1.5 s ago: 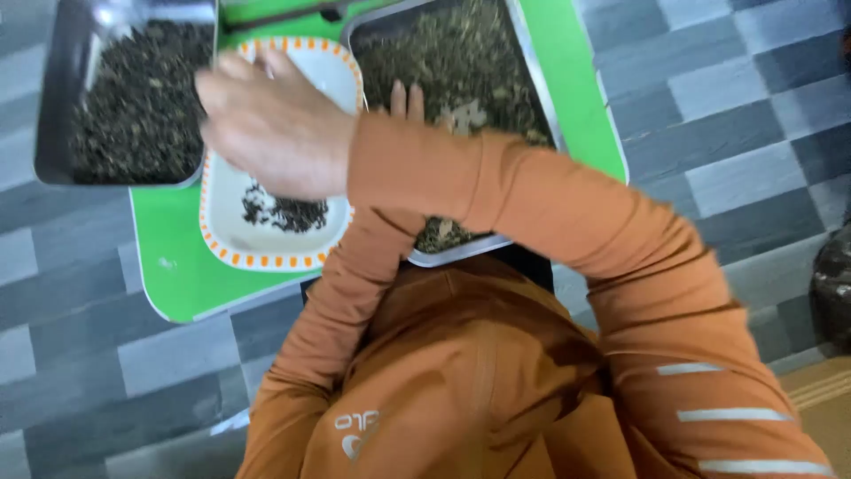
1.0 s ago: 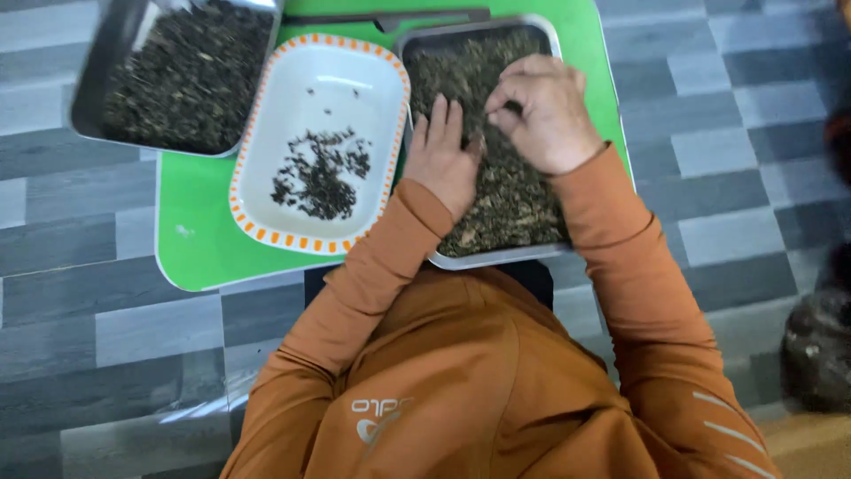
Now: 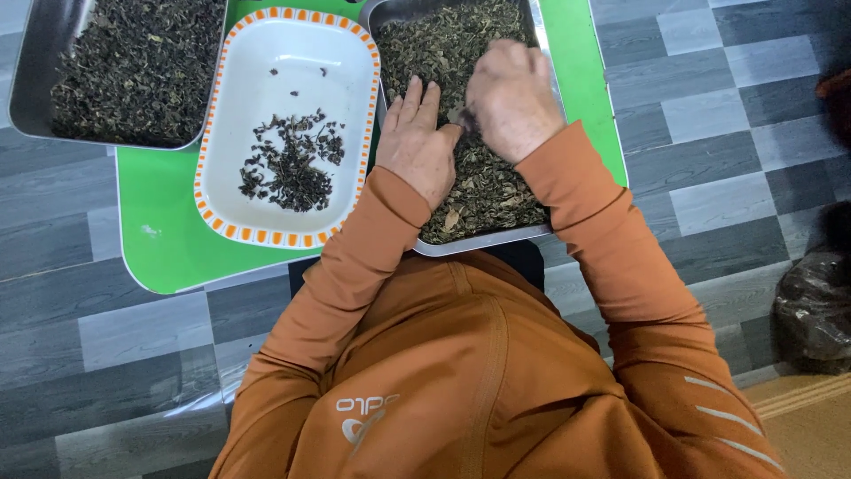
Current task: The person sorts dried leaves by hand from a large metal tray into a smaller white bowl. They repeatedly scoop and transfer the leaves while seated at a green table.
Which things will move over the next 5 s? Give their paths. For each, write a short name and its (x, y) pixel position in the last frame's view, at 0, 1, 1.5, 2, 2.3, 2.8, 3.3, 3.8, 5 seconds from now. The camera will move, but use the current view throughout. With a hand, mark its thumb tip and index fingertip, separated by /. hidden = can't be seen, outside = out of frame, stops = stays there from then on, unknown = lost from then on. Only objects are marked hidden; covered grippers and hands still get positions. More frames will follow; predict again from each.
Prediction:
left hand: (448, 144)/(450, 132) (447, 146)/(453, 125) (451, 145)/(452, 128) (447, 140)/(449, 131) (449, 147)/(449, 129) (449, 143)/(456, 127) (458, 133)/(467, 111) (460, 146)/(469, 96) (460, 148)/(470, 120)
right hand: (480, 105)/(479, 100) (470, 106)/(476, 102) (458, 71)/(461, 72) (319, 113)/(285, 116) (532, 41)/(521, 30) (510, 102)/(508, 78) (492, 122)/(493, 99) (497, 124)/(491, 106) (494, 117)/(495, 109)

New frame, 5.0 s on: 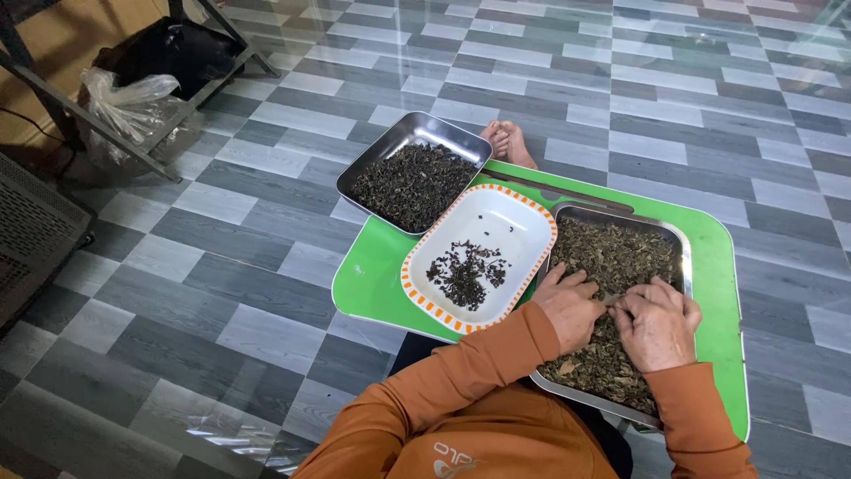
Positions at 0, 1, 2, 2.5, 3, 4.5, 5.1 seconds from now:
left hand: (583, 321)/(598, 305) (584, 324)/(599, 303) (575, 320)/(583, 310) stops
right hand: (618, 312)/(620, 307) (625, 310)/(626, 307) (658, 290)/(638, 286) (666, 279)/(641, 282) (664, 282)/(637, 282) (647, 265)/(630, 266) (638, 289)/(613, 275)

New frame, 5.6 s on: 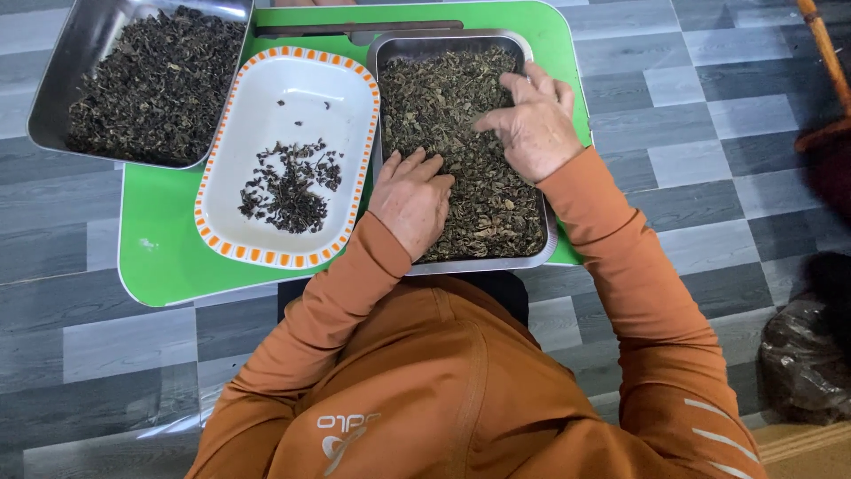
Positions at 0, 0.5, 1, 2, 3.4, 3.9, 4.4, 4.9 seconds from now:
right hand: (505, 129)/(476, 131) (497, 119)/(475, 123) (510, 131)/(488, 137) (510, 122)/(493, 125) (493, 136)/(497, 136) (503, 114)/(507, 117) (310, 137)/(312, 144) (500, 102)/(491, 100)

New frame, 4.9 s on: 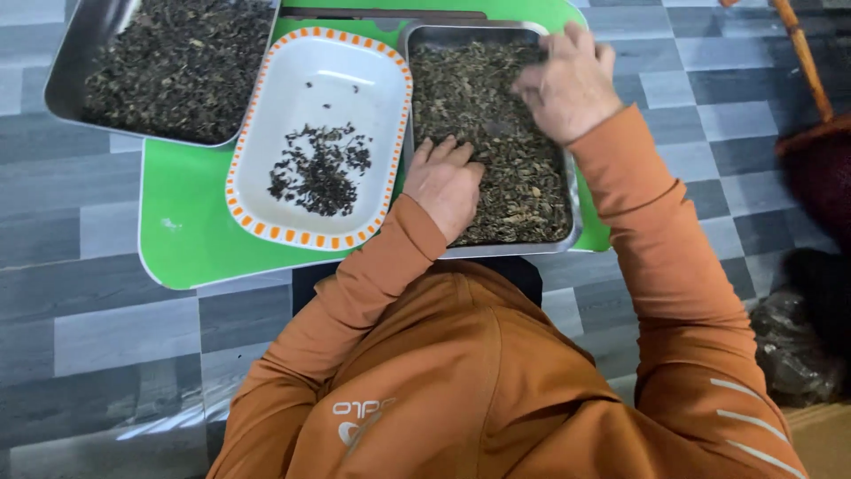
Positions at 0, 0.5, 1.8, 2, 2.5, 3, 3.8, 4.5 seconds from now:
left hand: (472, 187)/(470, 175) (471, 183)/(474, 170) (528, 170)/(526, 152) (471, 163)/(474, 156) (464, 177)/(463, 145) (464, 183)/(461, 151) stops
right hand: (527, 90)/(517, 88) (557, 108)/(531, 104) (569, 149)/(569, 126) (570, 151)/(567, 127) (528, 139)/(503, 130) (514, 132)/(485, 125) (535, 111)/(508, 109) (536, 113)/(512, 106)

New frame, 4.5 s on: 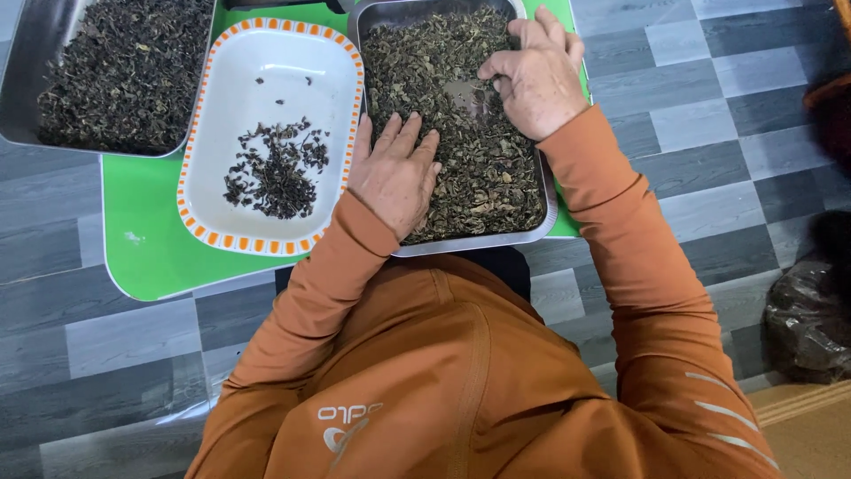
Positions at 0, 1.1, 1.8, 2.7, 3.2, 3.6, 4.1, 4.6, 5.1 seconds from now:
right hand: (514, 82)/(487, 76) (511, 72)/(490, 80) (496, 84)/(461, 57) (478, 93)/(471, 84) (481, 89)/(463, 76) (492, 110)/(485, 91) (501, 95)/(486, 93) (498, 97)/(493, 90) (512, 85)/(504, 74)

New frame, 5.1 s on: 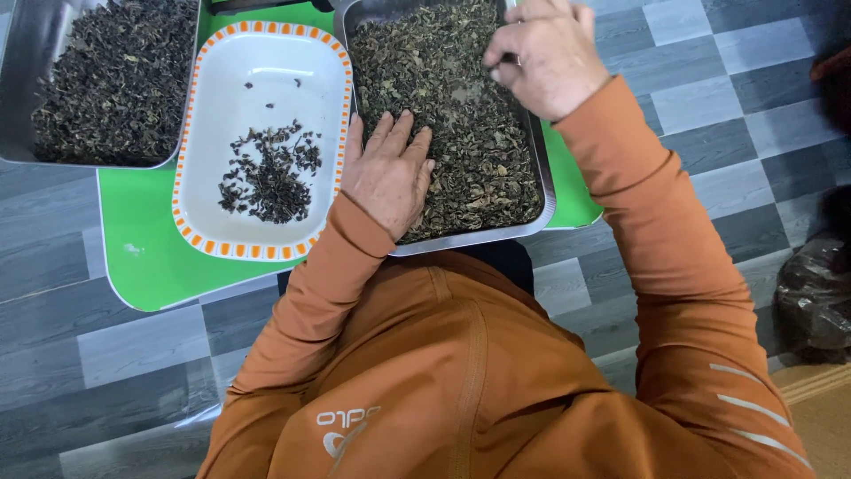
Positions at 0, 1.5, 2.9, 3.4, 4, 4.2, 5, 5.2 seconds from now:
large metal tray of greenish dried leaves: (445, 114) (460, 141) stops
left hand: (425, 164)/(422, 130) (406, 185)/(405, 137) (418, 213)/(436, 187) stops
right hand: (502, 74)/(492, 63) (531, 122)/(544, 102) (512, 98)/(502, 98) (503, 106)/(492, 106) (477, 110)/(477, 110) (489, 103)/(484, 103) (487, 84)/(481, 85) (405, 86)/(395, 89)

